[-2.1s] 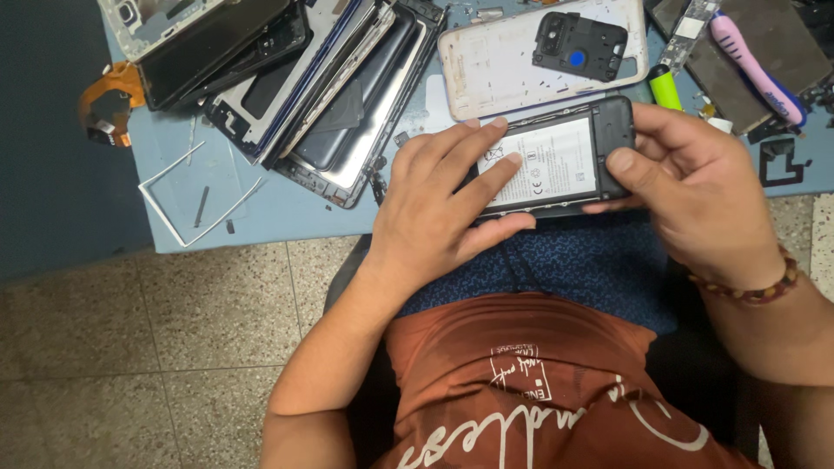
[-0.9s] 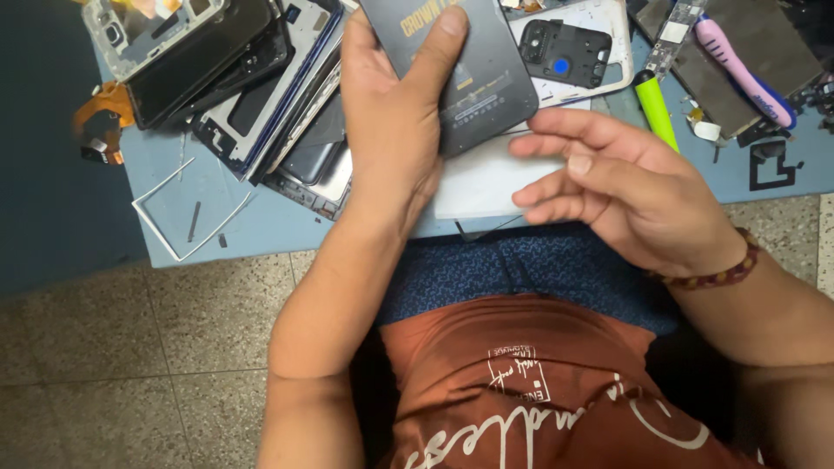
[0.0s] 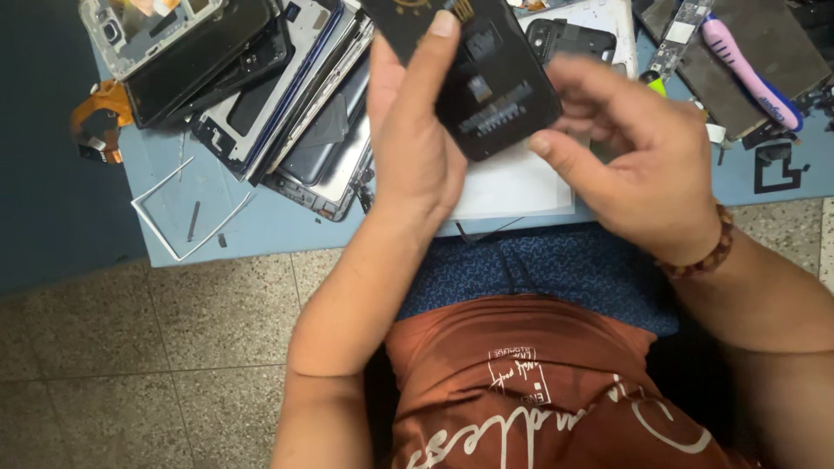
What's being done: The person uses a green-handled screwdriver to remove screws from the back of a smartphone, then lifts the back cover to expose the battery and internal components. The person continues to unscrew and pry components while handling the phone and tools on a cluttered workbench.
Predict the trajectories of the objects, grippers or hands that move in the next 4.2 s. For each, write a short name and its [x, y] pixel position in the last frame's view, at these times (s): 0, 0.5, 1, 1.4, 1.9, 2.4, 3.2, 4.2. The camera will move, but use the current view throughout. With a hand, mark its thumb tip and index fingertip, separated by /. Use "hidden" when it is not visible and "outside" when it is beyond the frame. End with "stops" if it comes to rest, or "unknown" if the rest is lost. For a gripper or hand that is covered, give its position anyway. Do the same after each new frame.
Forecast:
opened smartphone with exposed battery: [467, 55] [412, 113] [404, 122] [409, 127] [405, 142] [406, 142] [468, 143] [512, 215]
narrow black speaker cover: hidden [521, 137] [511, 141] [511, 142] [503, 127] [503, 128] [579, 111] hidden
left hand: [443, 39]/[439, 24] [480, 120]/[418, 37] [467, 129]/[426, 63] [491, 139]/[425, 79] [510, 155]/[425, 95] [515, 156]/[427, 99] [530, 158]/[510, 73] [530, 214]/[545, 178]
right hand: [535, 145]/[554, 62] [542, 176]/[552, 139] [537, 172]/[559, 155] [532, 176]/[549, 160] [532, 171]/[533, 157] [522, 166]/[531, 160] [573, 152]/[610, 60] [601, 166]/[707, 140]

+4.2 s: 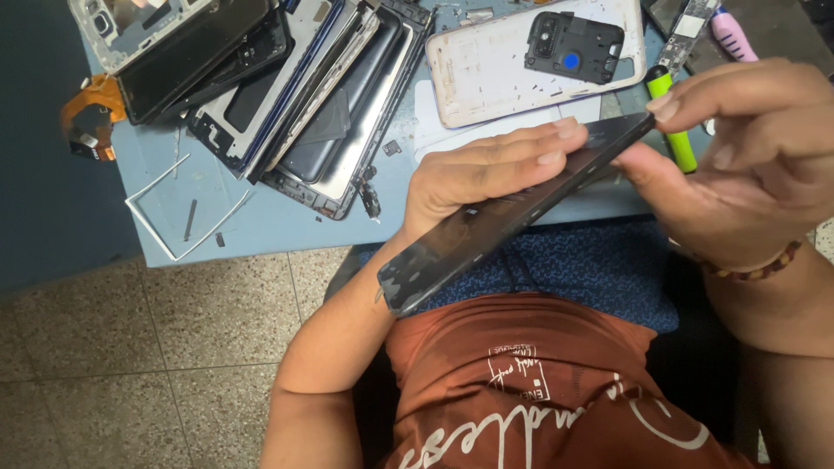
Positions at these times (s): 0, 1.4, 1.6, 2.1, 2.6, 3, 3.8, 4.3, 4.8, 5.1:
opened smartphone with exposed battery: [516, 212] [517, 198] [509, 164] [475, 130] [469, 120] [469, 117] [503, 126] [495, 165] stops
narrow black speaker cover: hidden hidden hidden [586, 136] [578, 129] [577, 128] [613, 128] [584, 154] stops
left hand: [535, 211]/[550, 175] [548, 197]/[563, 147] [541, 184]/[543, 132] [536, 158]/[500, 56] [532, 147]/[490, 52] [532, 142]/[488, 49] [484, 154]/[433, 57] [464, 235]/[397, 109] [451, 227]/[408, 132] [454, 229]/[411, 137]
right hand: [606, 162]/[716, 136] [635, 152]/[716, 122] [627, 138]/[706, 100] [611, 113]/[662, 80] [612, 97]/[644, 65] [604, 148]/[621, 87] [586, 196]/[622, 64] [582, 215]/[582, 99] [577, 219]/[571, 105] [577, 218]/[571, 110]

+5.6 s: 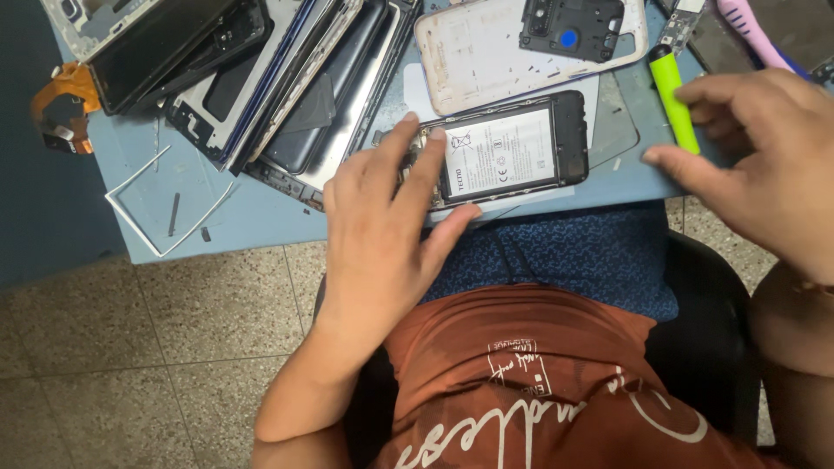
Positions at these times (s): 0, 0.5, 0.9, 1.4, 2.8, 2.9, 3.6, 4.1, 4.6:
green-handled screwdriver: [675, 102] [755, 110] [715, 104] [718, 111] [642, 144] [691, 125] [757, 112] hidden hidden
left hand: [471, 216]/[436, 138] [485, 209]/[464, 152] stops
right hand: [655, 156]/[689, 93] [722, 128]/[735, 94] [656, 123]/[686, 91] [661, 129]/[684, 104] [670, 188]/[647, 163] [658, 177]/[667, 104] [662, 176]/[671, 92] [598, 195]/[580, 79] [601, 192]/[587, 89]

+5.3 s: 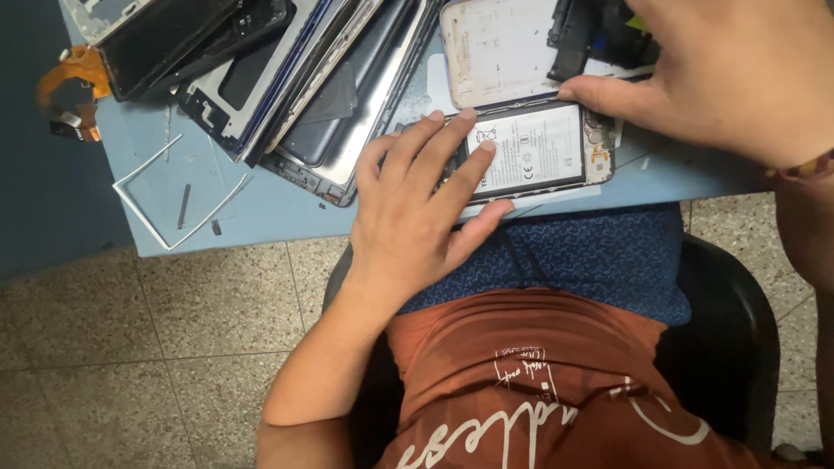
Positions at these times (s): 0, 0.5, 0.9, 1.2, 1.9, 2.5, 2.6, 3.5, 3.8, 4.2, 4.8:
green-handled screwdriver: [637, 23] [718, 113] [776, 178] [772, 198] [715, 203] [646, 214] [639, 215] [744, 210] [698, 190] [601, 217] [585, 209]
left hand: [505, 205]/[485, 146] [503, 201]/[483, 144] [504, 200]/[484, 143] [504, 203]/[486, 140] [468, 222]/[444, 159] [469, 223]/[459, 188] [469, 223]/[459, 188] [504, 225]/[489, 192] [514, 224]/[497, 189] stops
right hand: [576, 91]/outside [788, 85]/[763, 63] outside/[814, 160] [732, 183]/[765, 187] [755, 163]/[690, 169] [640, 163]/[558, 177] [627, 163]/[545, 178] [811, 134]/[718, 197] [743, 165]/[680, 191] [559, 205]/[584, 197] [546, 196]/[566, 185]

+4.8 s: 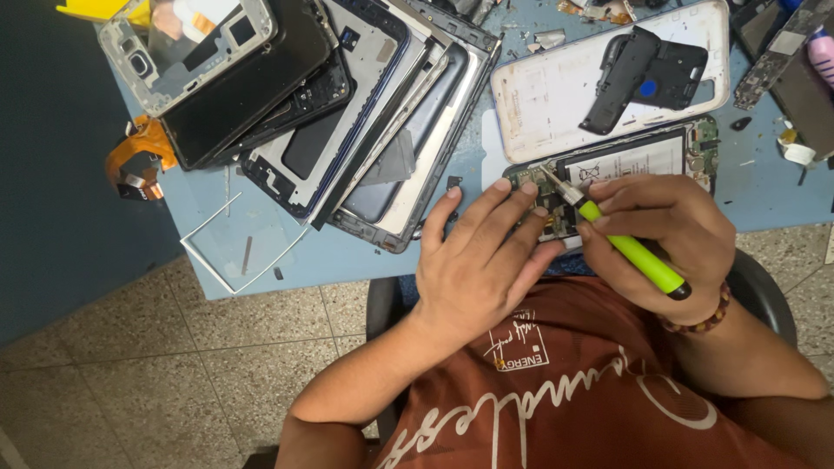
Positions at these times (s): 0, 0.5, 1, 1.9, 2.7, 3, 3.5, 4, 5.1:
green-handled screwdriver: [623, 241] [682, 245] outside [704, 220] [683, 218] [725, 187] [685, 119] [796, 170] [577, 233]
left hand: [555, 247]/[537, 217] [550, 242]/[532, 212] [536, 235]/[525, 207] [559, 225]/[550, 194] [549, 230]/[552, 205] [552, 224]/[552, 204] [553, 227]/[553, 203] [527, 232]/[528, 211] [534, 230]/[532, 211]
right hand: [583, 225]/[605, 219] [643, 217]/[681, 210] [831, 212]/[822, 192] [661, 216]/[698, 138] [633, 219]/[695, 135] [667, 186]/[718, 131] [657, 126]/[672, 80] [806, 151]/[731, 167] [563, 237]/[547, 177]

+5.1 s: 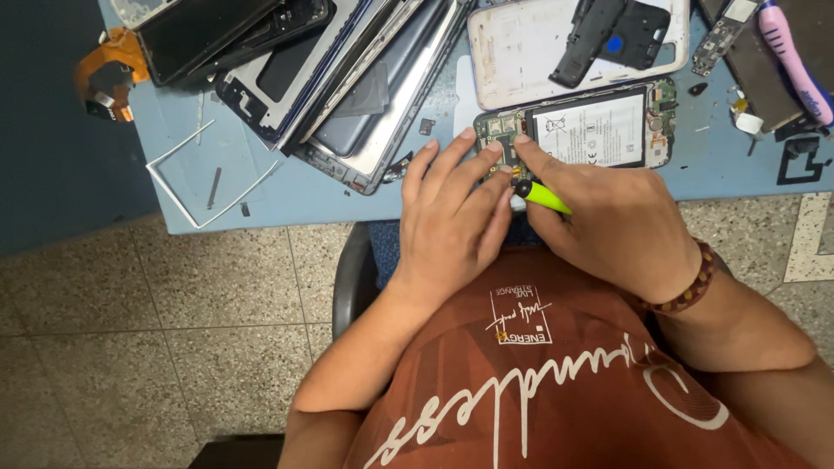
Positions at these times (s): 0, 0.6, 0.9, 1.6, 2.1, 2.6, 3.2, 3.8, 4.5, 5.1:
green-handled screwdriver: [547, 199] [596, 211] [679, 199] [698, 129] [620, 48] [602, 42] [613, 26] [627, 28] [623, 29] [630, 1]
right hand: [534, 204]/[521, 141] [559, 213]/[562, 160] [642, 185]/[653, 157] [640, 139]/[679, 93] [572, 94]/[609, 11] [560, 88]/[600, 7] [577, 73]/outside [574, 88]/outside [584, 67]/outside [583, 45]/outside

